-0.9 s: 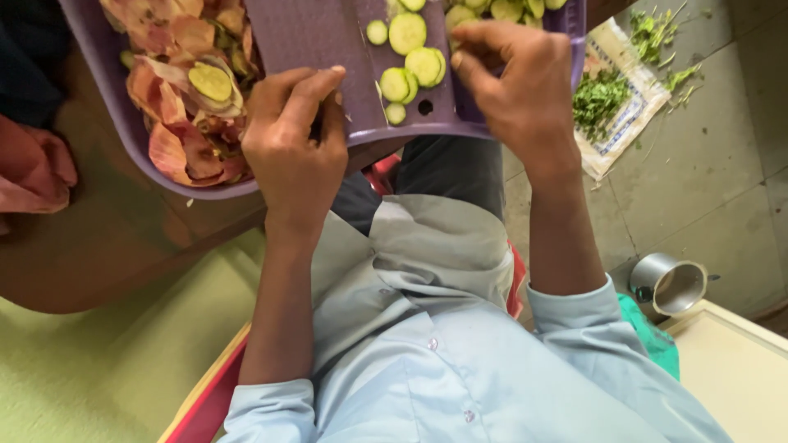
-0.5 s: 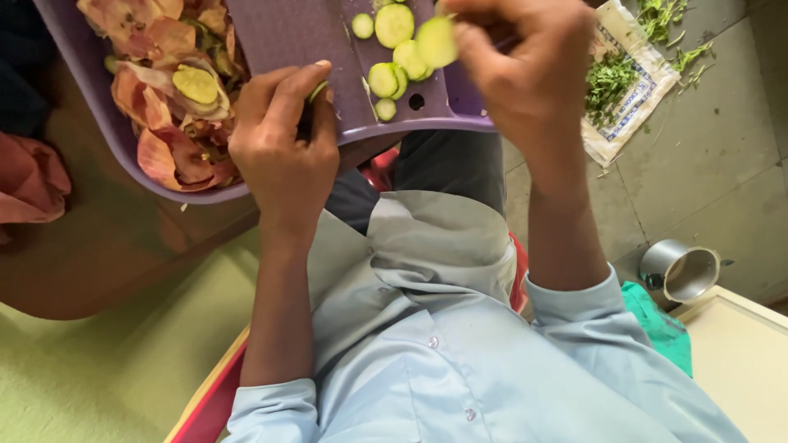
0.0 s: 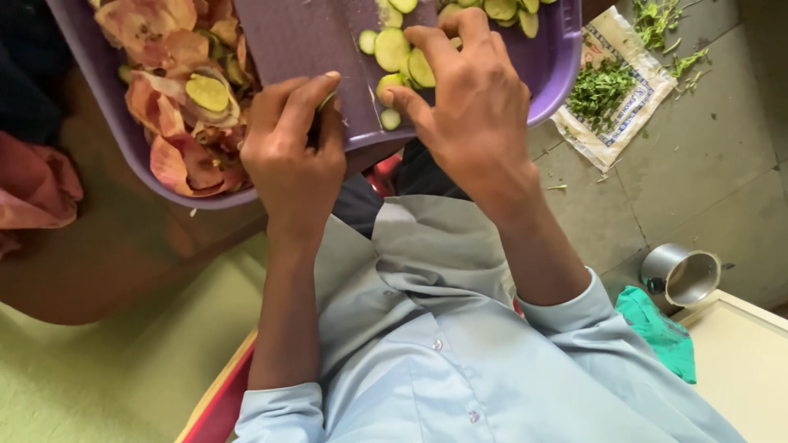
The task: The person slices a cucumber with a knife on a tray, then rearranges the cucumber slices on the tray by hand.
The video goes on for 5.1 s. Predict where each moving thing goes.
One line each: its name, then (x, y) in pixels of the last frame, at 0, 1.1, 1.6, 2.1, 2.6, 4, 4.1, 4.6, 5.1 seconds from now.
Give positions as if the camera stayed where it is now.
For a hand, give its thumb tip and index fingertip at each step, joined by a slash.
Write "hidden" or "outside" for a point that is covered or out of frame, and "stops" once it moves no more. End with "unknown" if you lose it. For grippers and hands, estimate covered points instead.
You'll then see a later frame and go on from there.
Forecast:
bunch of cucumber slices: (401, 62) (390, 77) (481, 39) stops
half-moon cucumber slice: hidden hidden (391, 22) (391, 22) (391, 22) (391, 22) (397, 15) (458, 28) hidden
left hand: (328, 101)/(330, 76) (325, 104)/(330, 78) (329, 103)/(335, 79) (329, 103)/(335, 80) (326, 99)/(331, 76) (330, 99)/(332, 74) (332, 98)/(333, 72) (330, 102)/(328, 76) (487, 19)/outside
right hand: (382, 90)/(414, 29) (376, 91)/(383, 59) unknown

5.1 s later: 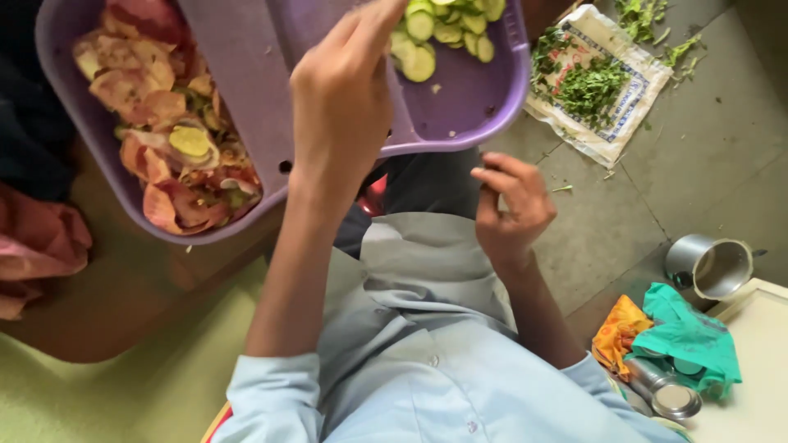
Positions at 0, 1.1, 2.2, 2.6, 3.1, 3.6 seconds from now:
left hand: (373, 47)/(391, 4) (186, 185)/(180, 174) (192, 177)/(192, 170) (201, 178)/(199, 171) (221, 197)/(209, 179) (255, 202)/(226, 185)
right hand: (493, 173)/(482, 168) (426, 82)/(430, 62) (520, 170)/(523, 161) (523, 149)/(527, 141) (437, 96)/(425, 85) (548, 87)/(555, 76)

